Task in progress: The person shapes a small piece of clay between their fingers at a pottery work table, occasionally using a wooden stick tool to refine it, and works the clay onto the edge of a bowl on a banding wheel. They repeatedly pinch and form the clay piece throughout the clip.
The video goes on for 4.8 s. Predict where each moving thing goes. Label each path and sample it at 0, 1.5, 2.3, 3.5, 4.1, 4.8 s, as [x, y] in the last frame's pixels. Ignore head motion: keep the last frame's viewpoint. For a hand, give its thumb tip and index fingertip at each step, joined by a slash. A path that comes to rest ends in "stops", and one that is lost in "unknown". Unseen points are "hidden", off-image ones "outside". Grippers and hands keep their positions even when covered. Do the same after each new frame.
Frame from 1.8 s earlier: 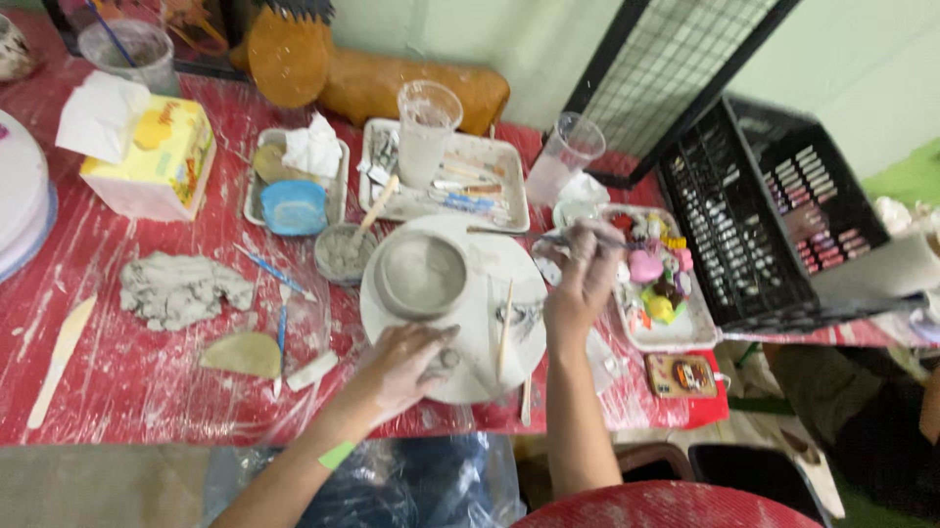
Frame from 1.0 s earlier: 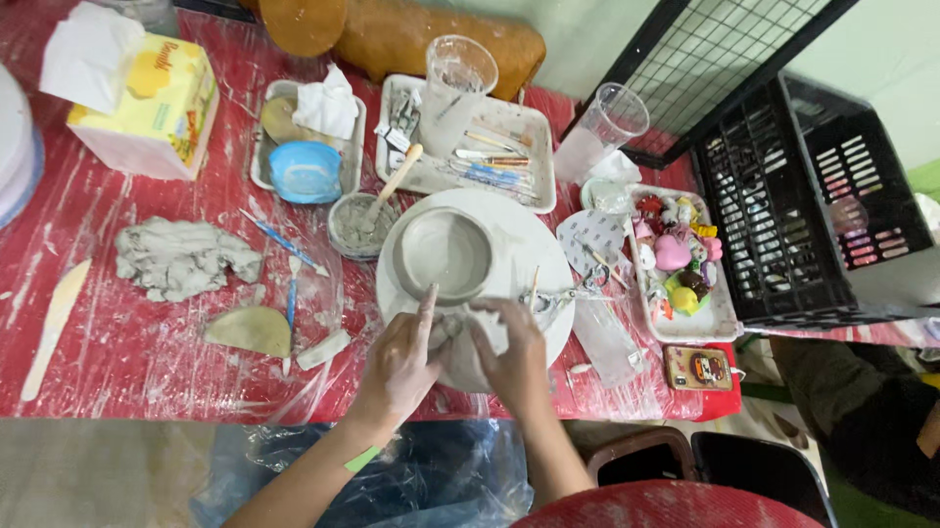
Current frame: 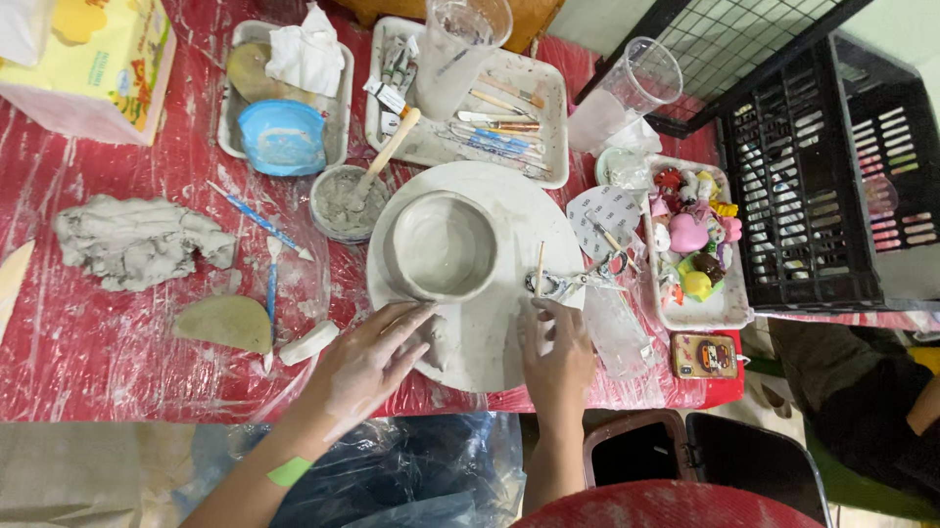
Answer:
small grey clay figure: [433, 337] [439, 351] stops
wooden stick tool: [539, 274] [503, 364] [489, 375] [481, 354] [480, 349] [508, 355]
left hand: [424, 344]/[432, 304] [426, 364]/[439, 339] stops
right hand: [528, 324]/[538, 304] [477, 363]/[482, 355] [453, 378]/[468, 366] [452, 360]/[462, 346] [452, 363]/[467, 348] [484, 361]/[491, 346]

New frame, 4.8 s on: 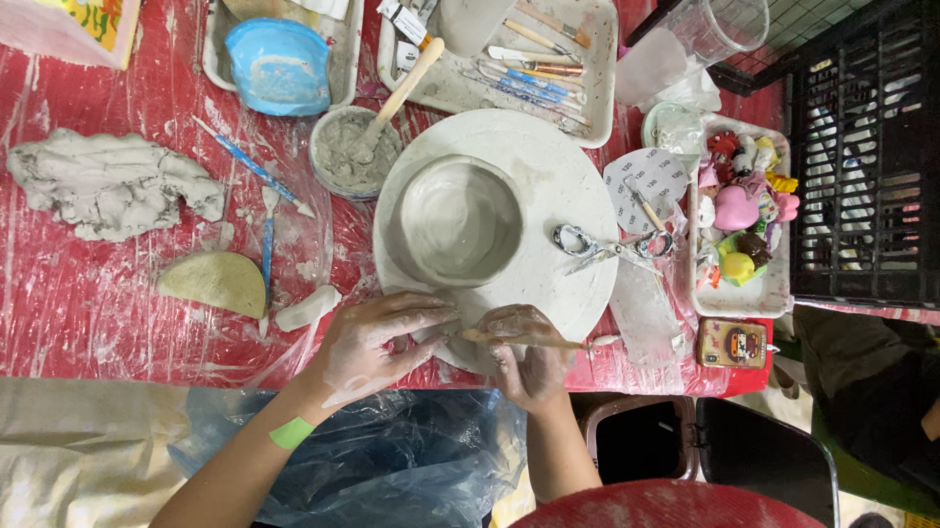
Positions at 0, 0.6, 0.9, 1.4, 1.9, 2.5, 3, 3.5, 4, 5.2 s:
wooden stick tool: [523, 340] [526, 346] [523, 352] [524, 370] [537, 347] [521, 370] [518, 368] [528, 365] [523, 357] [509, 302]
left hand: [439, 340]/[451, 311] [437, 338]/[454, 316] [437, 336]/[453, 316] [440, 336]/[456, 315] [438, 340]/[456, 314] [442, 356]/[446, 318] [444, 353]/[448, 320] [443, 355]/[447, 322] [445, 354]/[450, 321] [447, 362]/[446, 330]
right hand: [495, 339]/[505, 325] [496, 343]/[504, 332] [490, 348]/[499, 336] [487, 352]/[492, 350] [508, 345]/[517, 329] [486, 363]/[503, 352] [482, 362]/[493, 358] [493, 362]/[503, 351] [491, 354]/[501, 343] [500, 343]/[502, 331]

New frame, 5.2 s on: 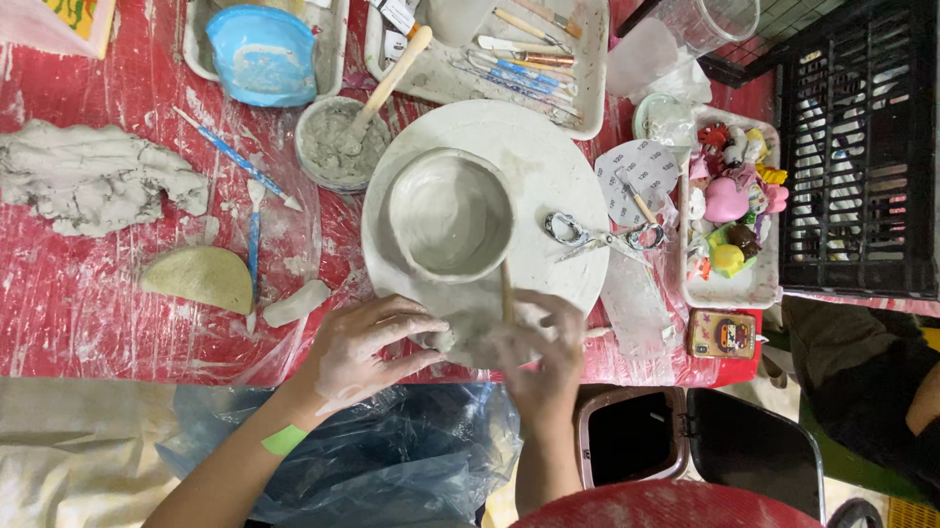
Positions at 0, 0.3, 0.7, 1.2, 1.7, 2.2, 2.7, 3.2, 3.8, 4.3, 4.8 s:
right hand: [493, 337]/[494, 324] [463, 357]/[470, 336] [466, 357]/[472, 341] [503, 346]/[505, 342] [483, 347]/[482, 330] [477, 345]/[468, 325] [476, 354]/[474, 333] [488, 369]/[473, 343] [483, 347]/[482, 327] [470, 346]/[469, 326] [492, 334]/[489, 314]

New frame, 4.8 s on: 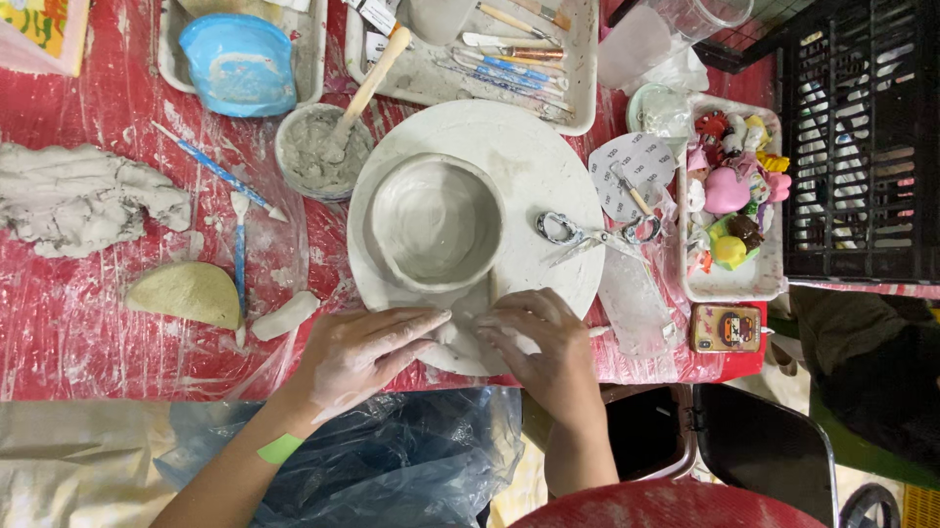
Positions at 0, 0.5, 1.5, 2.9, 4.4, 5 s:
small grey clay figure: [444, 333] [449, 336] [447, 353] [455, 348] stops
left hand: [431, 347]/[443, 315] [433, 349]/[443, 333] [447, 366]/[432, 346] [445, 371]/[449, 354] [462, 377]/[451, 349] [441, 365]/[459, 327]
right hand: [489, 337]/[485, 317] [476, 342]/[476, 326] [500, 350]/[504, 347] [468, 370]/[483, 355] [477, 371]/[491, 358] [473, 377]/[501, 365]

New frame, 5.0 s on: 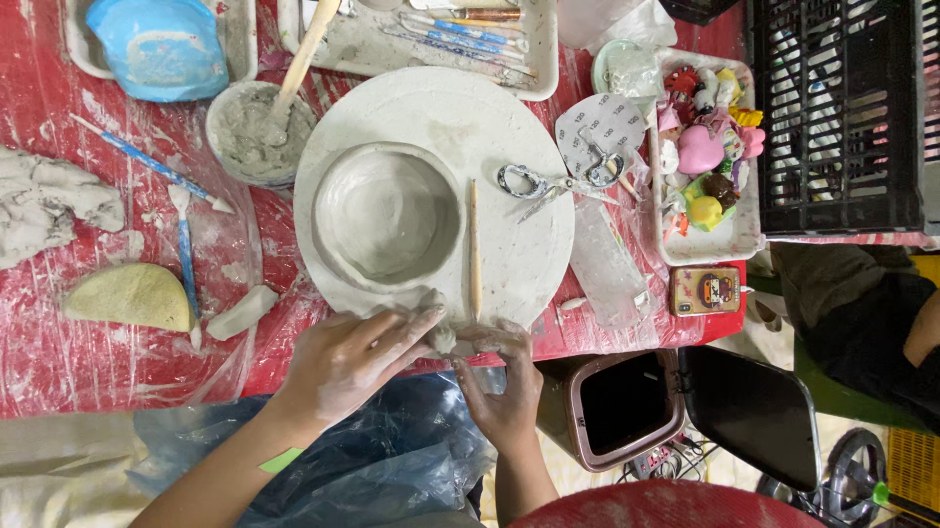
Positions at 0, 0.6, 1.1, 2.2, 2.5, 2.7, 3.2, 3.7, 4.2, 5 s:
small grey clay figure: [439, 329] [451, 328] [460, 320] [453, 318] [452, 317] [450, 318] [445, 323] [444, 326] [445, 322] [428, 320]
left hand: [420, 350]/[434, 310] [439, 347]/[434, 310] [447, 340]/[431, 287] [446, 340]/[434, 307] [442, 340]/[433, 307] [443, 340]/[431, 307] [451, 351]/[418, 319] [443, 351]/[425, 320] [439, 344]/[423, 313] [416, 334]/[414, 311]
right hand: [455, 360]/[482, 345] [473, 342]/[480, 335] [475, 337]/[488, 326] [484, 322]/[488, 306] [483, 323]/[486, 309] [489, 320]/[494, 309] [471, 330]/[483, 318] [466, 325]/[476, 315] [489, 331]/[501, 317] [496, 331]/[502, 322]

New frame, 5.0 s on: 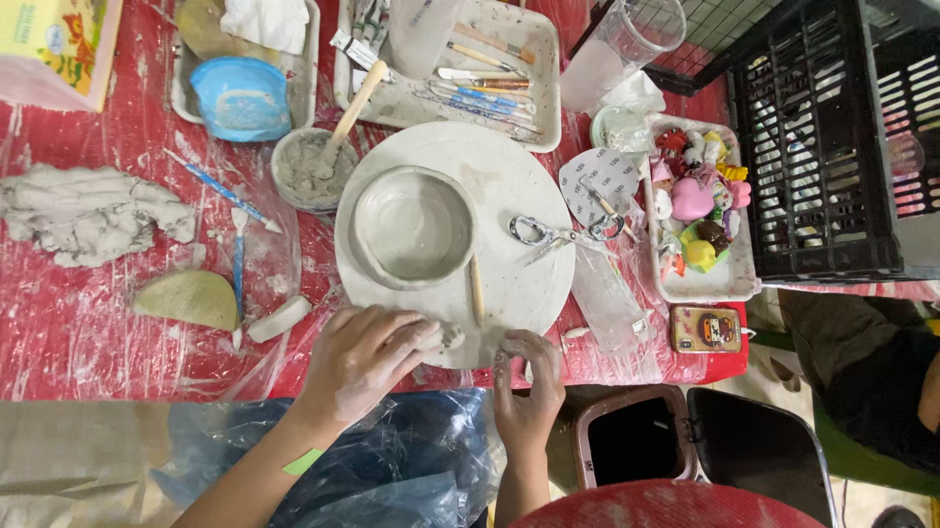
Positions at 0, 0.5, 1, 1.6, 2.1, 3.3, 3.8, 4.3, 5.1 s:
small grey clay figure: [439, 337] [431, 340] [434, 344] [410, 347] [378, 357] [374, 370] [263, 370] [240, 401] [306, 404]
left hand: [427, 351]/[427, 327] [423, 358]/[425, 328] [424, 360]/[426, 329] [401, 367]/[405, 323] [369, 377]/[380, 325] [364, 389]/[369, 341] [260, 378]/[277, 335] [245, 420]/[238, 360] [320, 407]/[313, 358]
right hand: [502, 356]/[508, 346] [456, 362]/[464, 338] [458, 368]/[463, 345] [503, 362]/[510, 365] [451, 381]/[464, 381] [484, 332]/[471, 340] [221, 209]/[206, 159] [201, 171]/[199, 134] [325, 447]/[329, 423]

